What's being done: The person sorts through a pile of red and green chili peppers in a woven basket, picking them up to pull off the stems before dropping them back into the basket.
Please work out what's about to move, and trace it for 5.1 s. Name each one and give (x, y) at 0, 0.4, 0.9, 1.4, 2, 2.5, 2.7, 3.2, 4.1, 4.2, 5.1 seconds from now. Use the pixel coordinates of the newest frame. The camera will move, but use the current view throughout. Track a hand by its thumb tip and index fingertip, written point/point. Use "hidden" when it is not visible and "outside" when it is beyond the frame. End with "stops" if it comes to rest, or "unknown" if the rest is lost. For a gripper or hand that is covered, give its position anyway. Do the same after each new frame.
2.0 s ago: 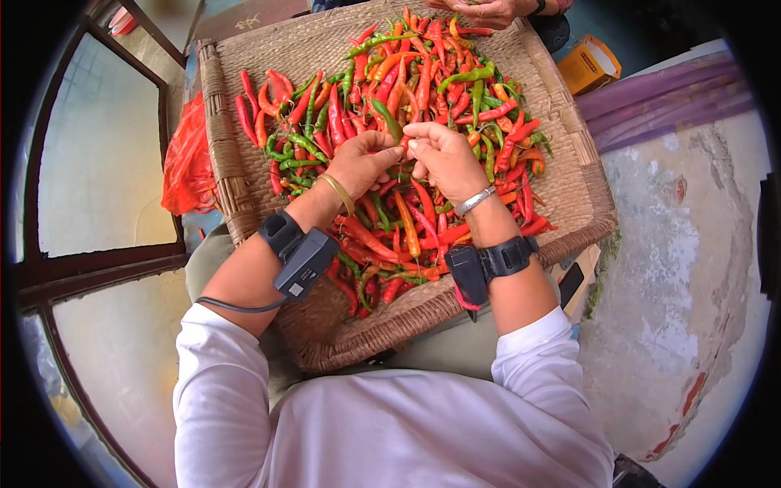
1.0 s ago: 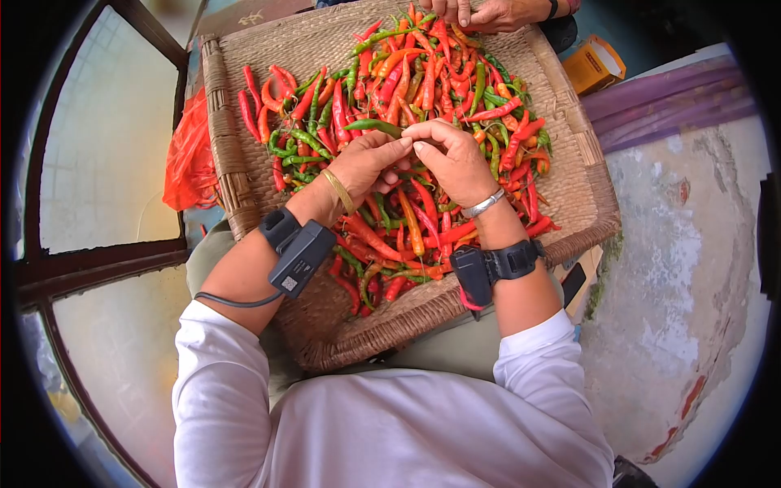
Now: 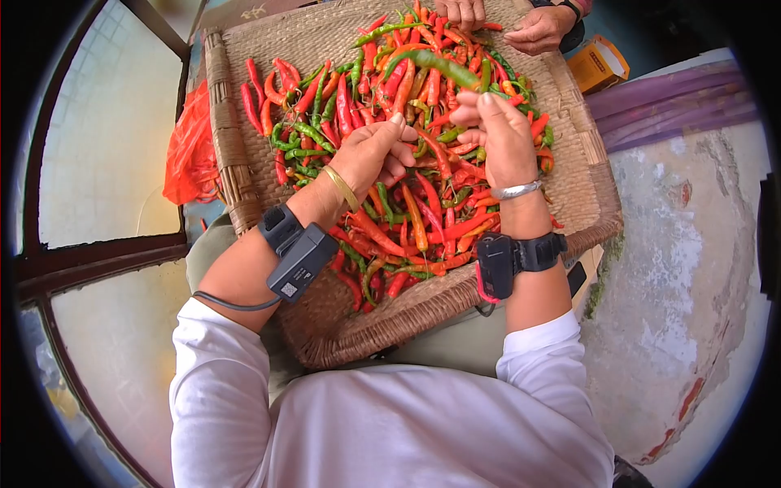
long curved green chili: (434, 62) (443, 36) (443, 36) hidden hidden hidden hidden hidden hidden hidden hidden
slender red-orange chili: hidden hidden hidden hidden hidden hidden hidden hidden (462, 162) (453, 155) (421, 142)
left hand: (399, 118)/(413, 140) (424, 156)/(425, 158) (408, 145)/(411, 138) (425, 159)/(425, 130) (416, 159)/(431, 119) (411, 157)/(412, 131) (413, 175)/(418, 148) (423, 173)/(430, 158) (413, 153)/(414, 136) (420, 170)/(421, 160) (423, 149)/(424, 148)
right hand: (483, 94)/(460, 99) (456, 157)/(440, 137) (433, 172)/(429, 154) (420, 147)/(424, 136) (441, 139)/(434, 151) (463, 143)/(466, 125) (449, 169)/(449, 154) (446, 145)/(436, 146) (466, 129)/(472, 104) (455, 168)/(463, 154) (433, 157)/(440, 161)

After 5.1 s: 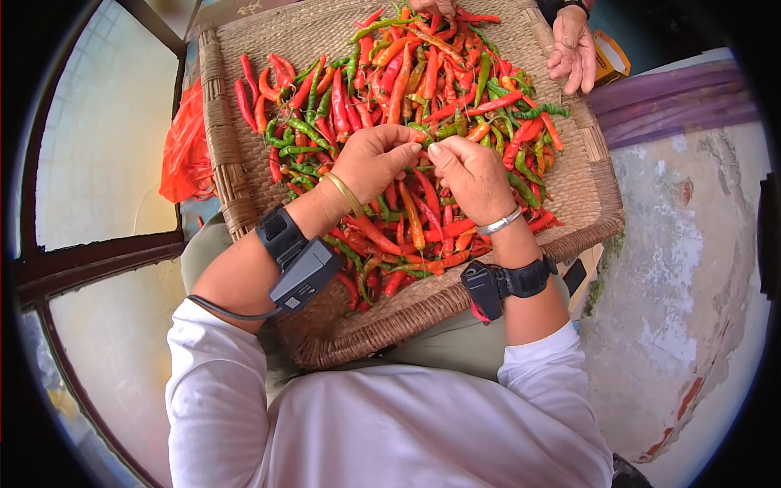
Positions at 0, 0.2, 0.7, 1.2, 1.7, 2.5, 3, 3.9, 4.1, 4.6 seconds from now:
slender red-orange chili: (417, 138) (427, 155) (433, 140) hidden hidden hidden hidden hidden hidden hidden
wrinkled light green chili: (419, 133) (419, 133) (419, 133) (424, 139) (415, 134) (422, 139) (425, 149) hidden hidden hidden
left hand: (419, 145)/(421, 144) (428, 162)/(430, 163) (414, 139)/(411, 128) (414, 143)/(415, 139) (417, 157)/(415, 149) (427, 170)/(419, 170) (422, 181)/(419, 165) (417, 168)/(416, 151) (420, 171)/(417, 157) (421, 184)/(425, 172)
right hand: (429, 153)/(437, 158) (441, 138)/(436, 142) (482, 105)/(462, 121) (430, 160)/(439, 143) (428, 165)/(434, 162) (423, 143)/(427, 154) (432, 134)/(435, 158) (464, 154)/(463, 137) (468, 161)/(465, 141) (465, 164)/(469, 157)

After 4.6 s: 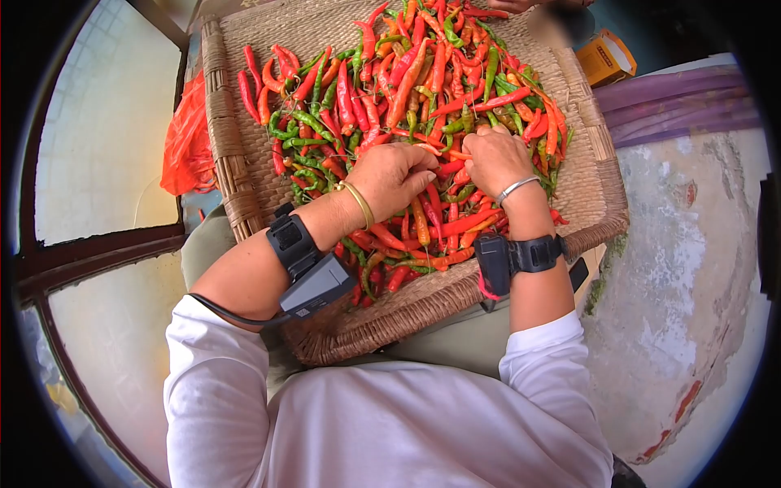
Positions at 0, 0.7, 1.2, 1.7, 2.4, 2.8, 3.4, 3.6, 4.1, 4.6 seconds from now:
curved bright orange chili: (459, 155) (449, 151) (451, 134) (462, 137) (459, 112) (478, 55) (478, 55) hidden hidden hidden
smooth bright red chili: (450, 168) (450, 168) (450, 168) (450, 168) (450, 168) (450, 168) (451, 173) (451, 174) (449, 135) (449, 147)
left hand: (428, 178)/(432, 167) (434, 156)/(435, 162) (434, 152)/(437, 157) (439, 164)/(441, 160) (422, 137)/(423, 141) (432, 157)/(432, 156) (431, 171)/(430, 165) (432, 173)/(431, 168) (440, 167)/(442, 158) (437, 179)/(438, 171)
right hand: (472, 160)/(476, 153) (460, 134)/(461, 130) (467, 119)/(470, 129) (489, 109)/(479, 110) (515, 96)/(506, 104) (470, 120)/(473, 107) (450, 169)/(462, 158) (452, 184)/(460, 172) (448, 139)/(452, 145) (460, 116)/(447, 128)

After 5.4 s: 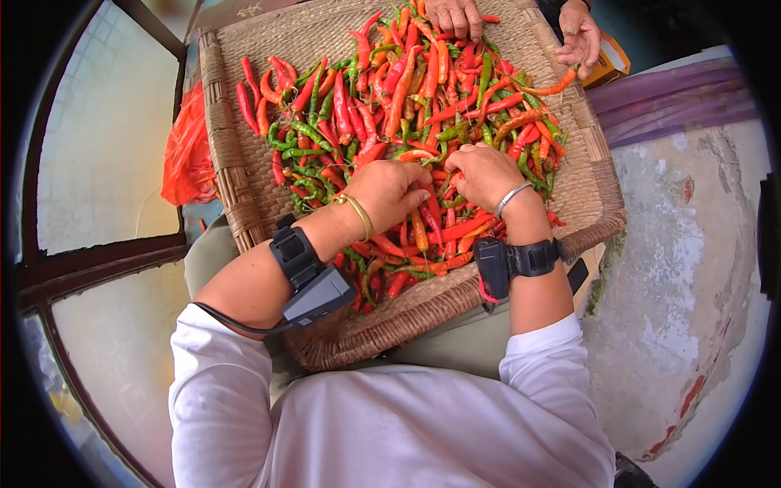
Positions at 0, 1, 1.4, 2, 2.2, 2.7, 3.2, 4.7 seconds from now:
red-orange chili with long stem: hidden (452, 157) (442, 179) (416, 178) (418, 181) hidden hidden hidden
yellow-green chili: hidden hidden hidden (468, 137) (468, 137) (468, 137) (453, 150) (441, 157)
left hand: (419, 195)/(421, 181) (428, 201)/(429, 184) (434, 197)/(433, 171) (440, 193)/(435, 181) (435, 201)/(429, 188) (427, 168)/(427, 163) (427, 181)/(424, 172) (425, 173)/(428, 153)
right hand: (463, 180)/(457, 169) (466, 150)/(477, 150) (431, 160)/(445, 166) (428, 157)/(419, 167) (421, 184)/(421, 176) (519, 96)/(504, 79) (467, 163)/(458, 140) (473, 128)/(452, 141)

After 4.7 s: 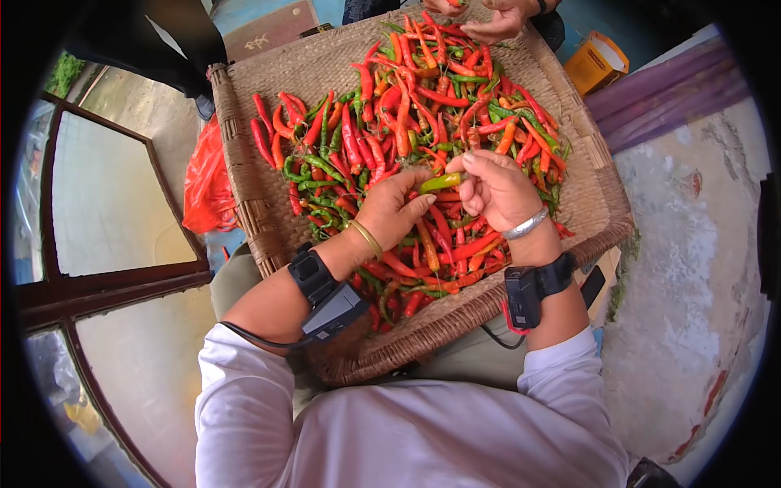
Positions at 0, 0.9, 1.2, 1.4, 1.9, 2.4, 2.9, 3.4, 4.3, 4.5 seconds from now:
short orange chili: hidden (480, 169) (469, 167) (426, 200) (434, 168) (441, 175) hidden hidden hidden hidden
long thick red chili: hidden hidden hidden hidden hidden hidden (475, 156) (452, 155) (431, 199) (448, 146)
left hand: (430, 198)/(432, 179) (433, 207)/(432, 196) (435, 210)/(434, 199) (421, 181)/(432, 198) (418, 171)/(427, 166) (420, 174)/(432, 177) (401, 160)/(418, 167) (424, 177)/(430, 181) (440, 217)/(440, 202) (420, 174)/(408, 151)
right hand: (469, 153)/(451, 166) (494, 174)/(493, 163) (473, 173)/(481, 166) (431, 201)/(440, 197) (447, 165)/(447, 175) (472, 150)/(452, 161) (508, 119)/(500, 111) (461, 177)/(474, 173) (439, 167)/(439, 181) (499, 114)/(490, 125)

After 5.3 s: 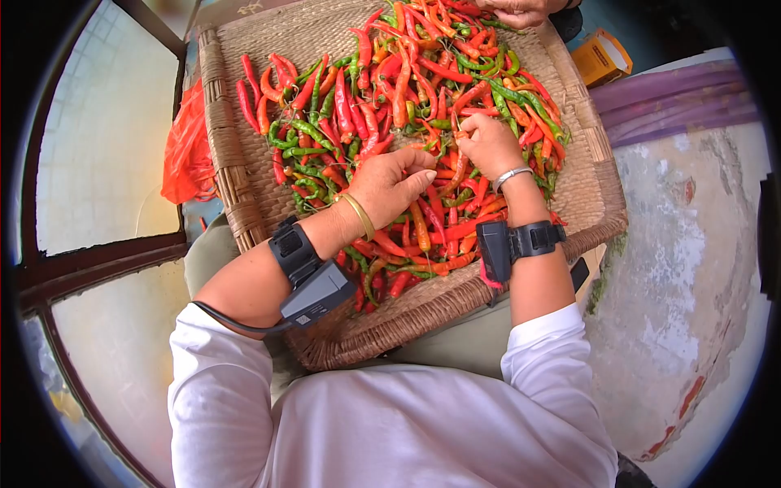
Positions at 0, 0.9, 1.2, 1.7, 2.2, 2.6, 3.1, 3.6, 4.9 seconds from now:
wrinkled orange-red chili: (461, 165) (438, 175) (453, 156) hidden hidden hidden hidden hidden hidden
long pale orange chili: hidden hidden hidden hidden hidden (508, 137) (446, 209) (442, 188) (419, 146)
left hand: (430, 175)/(429, 164) (432, 194)/(423, 179) (429, 171)/(423, 139) (428, 178)/(427, 160) (429, 193)/(430, 179) (428, 196)/(432, 183) (430, 177)/(427, 141) (430, 191)/(432, 172) (371, 109)/(408, 130)
right hand: (457, 143)/(465, 130) (446, 141)/(447, 158) (477, 121)/(476, 136) (517, 118)/(532, 91) (512, 148)/(518, 124) (499, 134)/(501, 128) (438, 166)/(441, 161) (445, 153)/(437, 140) (424, 169)/(433, 164)

